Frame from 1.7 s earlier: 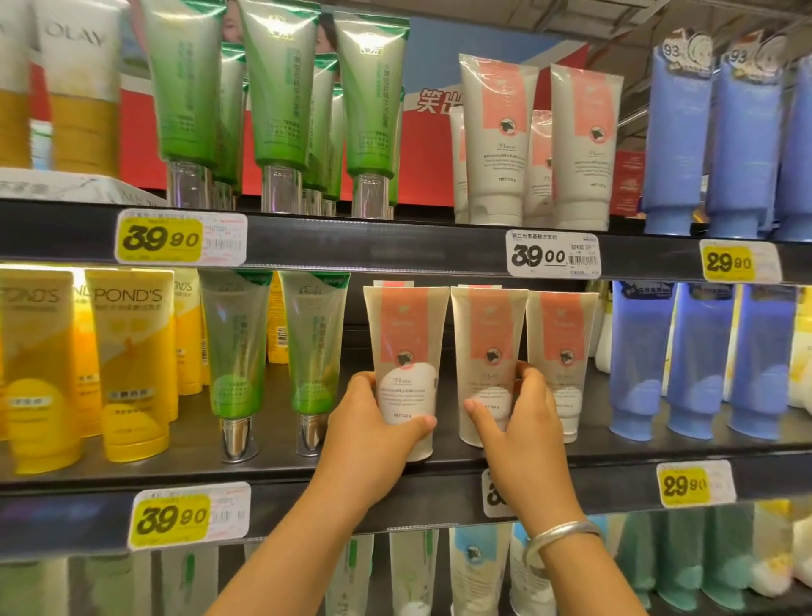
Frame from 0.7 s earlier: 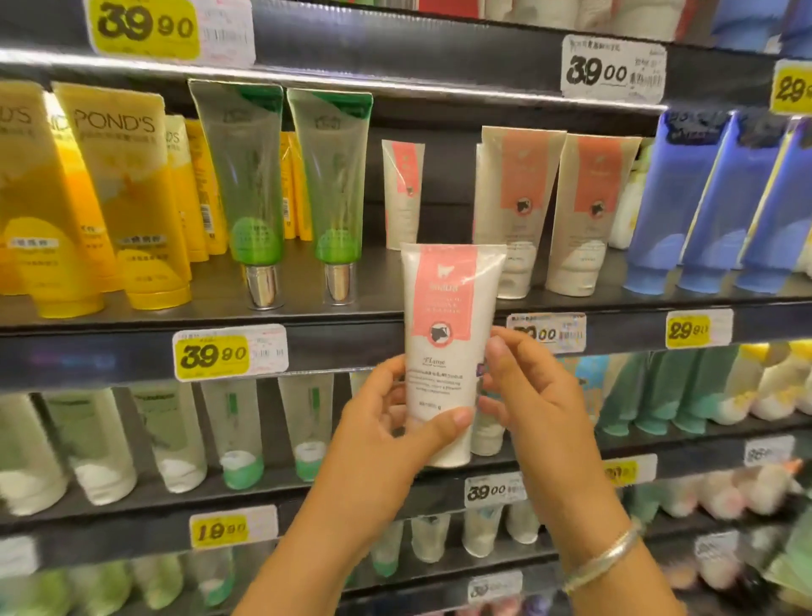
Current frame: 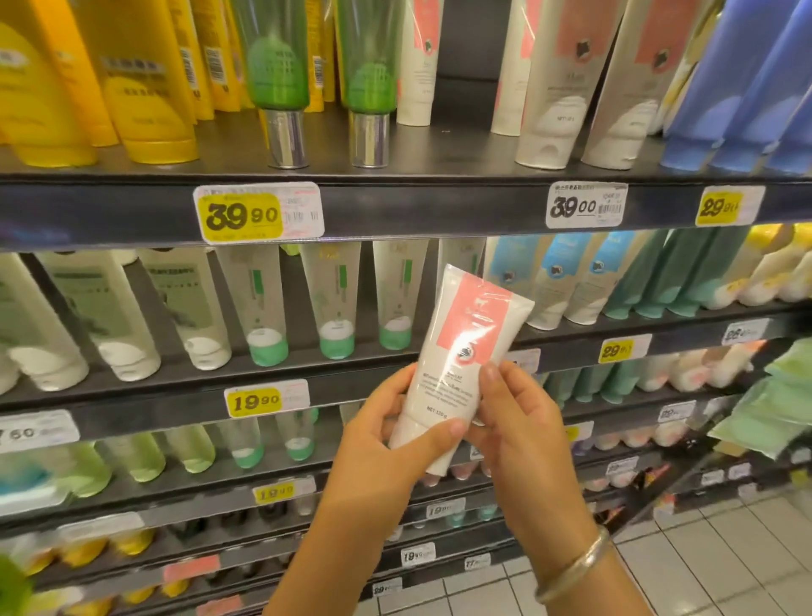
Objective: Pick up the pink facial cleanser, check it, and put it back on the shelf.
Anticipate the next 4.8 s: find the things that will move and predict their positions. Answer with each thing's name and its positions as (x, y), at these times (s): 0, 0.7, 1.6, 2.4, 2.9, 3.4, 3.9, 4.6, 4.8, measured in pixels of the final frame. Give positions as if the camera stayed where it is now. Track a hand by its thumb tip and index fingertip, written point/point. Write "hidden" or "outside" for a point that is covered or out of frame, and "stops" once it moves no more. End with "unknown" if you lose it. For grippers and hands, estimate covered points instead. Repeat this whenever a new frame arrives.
pink and white facial cleanser tube: (458, 366) (516, 405) (599, 468) (645, 466) (662, 483) (666, 490) (633, 489) (628, 475) (622, 469)
left hand: (467, 434)/(443, 365) (471, 486)/(485, 459) (599, 579)/(587, 523) (604, 574)/(631, 546) (671, 604)/(658, 567) (679, 609)/(689, 587) (624, 575)/(634, 547) (607, 565)/(643, 551) (626, 563)/(641, 532)
right hand: (484, 369)/(455, 357) (539, 405)/(502, 396) (638, 471)/(559, 434) (696, 465)/(620, 384) (697, 462)/(641, 420) (686, 446)/(642, 422) (678, 461)/(611, 431) (665, 436)/(579, 400) (656, 429)/(584, 403)

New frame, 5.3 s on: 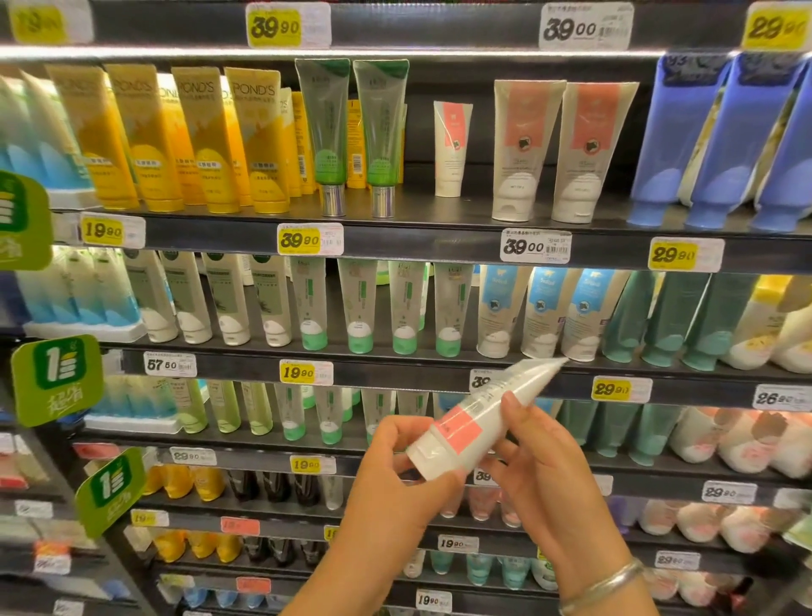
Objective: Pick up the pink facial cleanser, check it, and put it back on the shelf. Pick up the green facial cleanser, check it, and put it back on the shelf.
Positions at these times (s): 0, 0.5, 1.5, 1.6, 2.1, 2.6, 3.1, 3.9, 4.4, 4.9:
pink and white facial cleanser tube: (482, 417) (479, 434) (454, 317) (449, 292) (444, 178) (451, 159) (454, 159) (456, 148) stops
green facial cleanser tube with silver cap: (382, 136) (382, 136) (382, 136) (382, 136) (382, 136) (382, 136) (384, 145) (378, 146) (414, 274) (415, 360)
left hand: (470, 475)/(443, 429) (457, 505)/(436, 447) (426, 368)/(440, 361) (423, 338)/(437, 335) (415, 226)/(421, 213) (386, 186)/(366, 143) (398, 185)/(366, 151) (406, 198)/(378, 164) (430, 329)/(416, 287) (416, 416)/(400, 383)
right hand: (501, 400)/(475, 391) (486, 414)/(467, 402) (466, 305)/(449, 314) (455, 285)/(452, 286) (427, 196)/(433, 181) (433, 178)/(464, 135) (426, 193)/(475, 143) (454, 169)/(467, 146) (433, 257)/(426, 253) (426, 353)/(416, 342)

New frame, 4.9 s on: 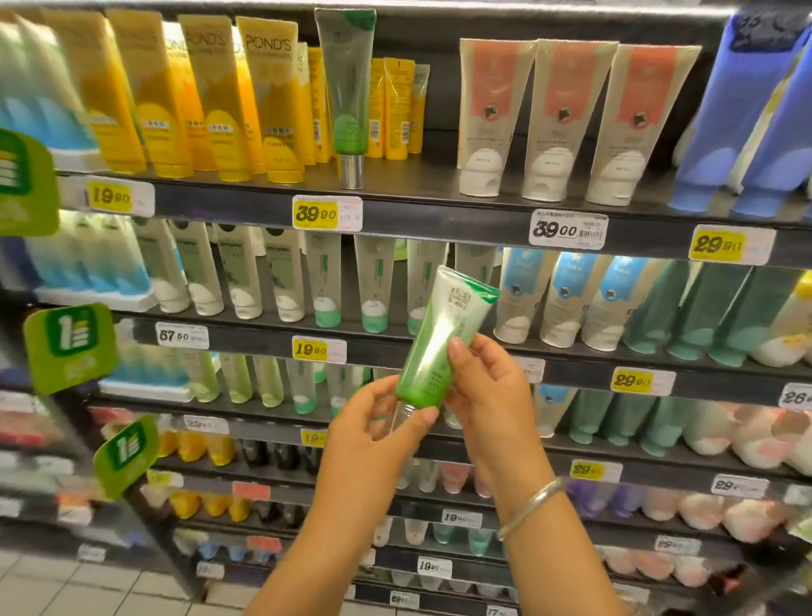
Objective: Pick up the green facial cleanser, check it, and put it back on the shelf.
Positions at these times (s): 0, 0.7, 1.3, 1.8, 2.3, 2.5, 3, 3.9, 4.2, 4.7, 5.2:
green facial cleanser tube with silver cap: (438, 352) (424, 365) (393, 367) (373, 366) (380, 366) (386, 360) (388, 351) (388, 351) (387, 353) (392, 370) (396, 362)
left hand: (436, 409)/(420, 374) (375, 429)/(408, 427) (345, 433)/(379, 431) (338, 429)/(369, 423) (340, 430)/(368, 420) (343, 423)/(378, 421) (340, 417)/(382, 423) (349, 415)/(389, 425) (361, 430)/(388, 415) (363, 436)/(356, 394) (361, 432)/(351, 385)
right hand: (449, 344)/(436, 331) (442, 340)/(439, 329) (414, 349)/(408, 338) (385, 351)/(371, 335) (391, 346)/(382, 323) (401, 343)/(395, 320) (408, 337)/(411, 321) (412, 339)/(389, 319) (406, 341)/(387, 322) (401, 351)/(390, 348) (408, 351)/(405, 317)

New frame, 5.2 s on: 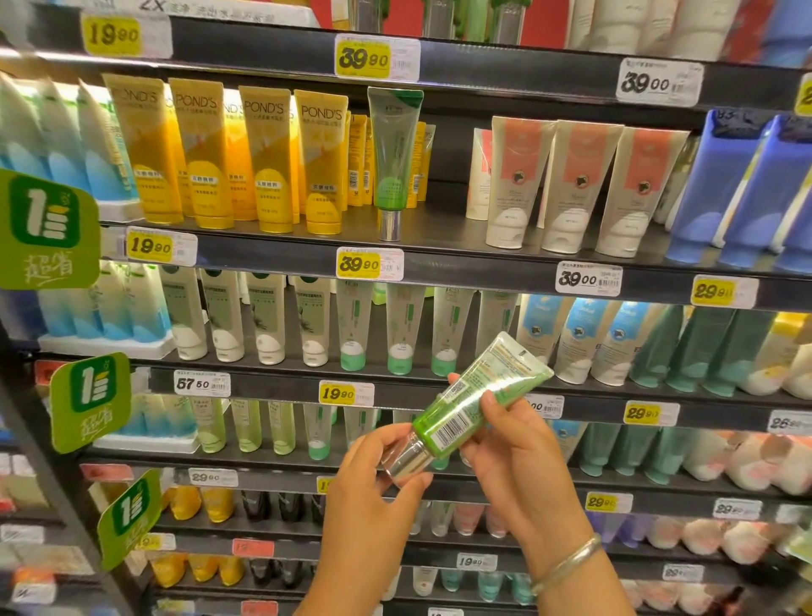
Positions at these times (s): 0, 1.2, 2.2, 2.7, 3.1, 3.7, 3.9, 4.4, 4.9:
green facial cleanser tube with silver cap: (468, 406) (515, 404) (518, 338) (469, 217) (455, 168) (441, 169) (440, 169) (446, 175) (444, 163)
green facial cleanser tube with silver cap: (393, 161) (393, 161) (393, 161) (393, 161) (393, 161) (394, 167) (394, 169) (389, 172) (404, 217)
left hand: (428, 476)/(423, 429) (480, 480)/(500, 480) (515, 402)/(508, 382) (456, 272)/(468, 256) (393, 193)/(379, 159) (405, 199)/(388, 172) (406, 202)/(389, 178) (401, 202)/(387, 178) (419, 246)/(409, 232)
right hand: (479, 395)/(465, 362) (527, 392)/(500, 369) (525, 312)/(498, 316) (467, 224)/(458, 212) (440, 175)/(457, 154) (425, 195)/(440, 161) (419, 207)/(438, 176) (424, 205)/(445, 173) (450, 229)/(451, 213)

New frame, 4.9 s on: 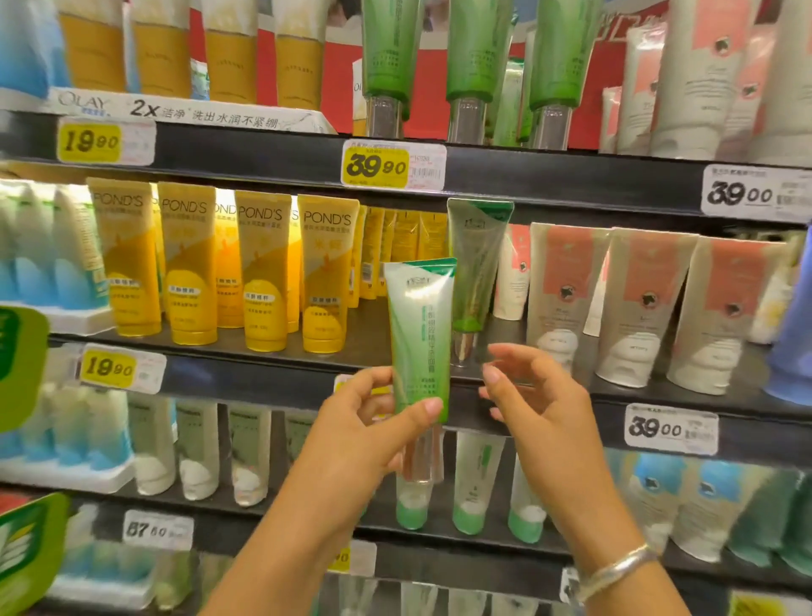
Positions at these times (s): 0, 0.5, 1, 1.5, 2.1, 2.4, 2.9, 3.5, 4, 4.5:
green facial cleanser tube with silver cap: (421, 362) (539, 610) outside outside outside outside outside outside outside (511, 613)
left hand: (441, 410)/(428, 374) outside outside outside outside outside outside outside outside outside
right hand: (482, 369)/(483, 349) (550, 584)/(511, 549) outside outside outside outside outside outside/(459, 613) outside/(487, 585) outside/(497, 530)

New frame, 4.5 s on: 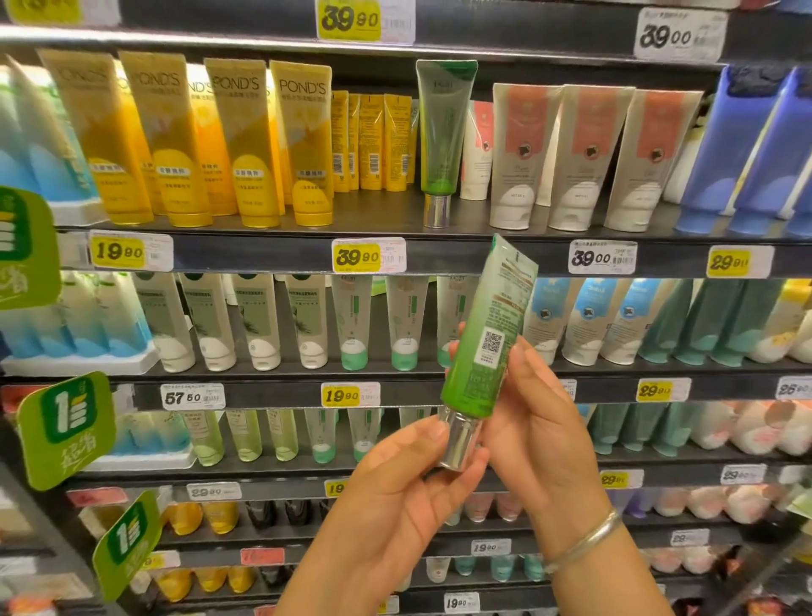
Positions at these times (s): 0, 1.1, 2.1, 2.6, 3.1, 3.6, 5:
green facial cleanser tube with silver cap: (486, 349) (490, 366) (509, 371) (514, 372) (511, 319) (423, 198) (381, 147)
left hand: (454, 436)/(480, 426) (466, 437)/(456, 399) (509, 441)/(522, 426) (540, 460)/(517, 424) (486, 392)/(484, 340) (409, 281)/(404, 249) (387, 198)/(367, 171)
right hand: (505, 349)/(474, 318) (510, 349)/(479, 340) (519, 337)/(490, 328) (529, 340)/(490, 349) (509, 334)/(479, 298) (419, 212)/(410, 200) (379, 147)/(400, 116)

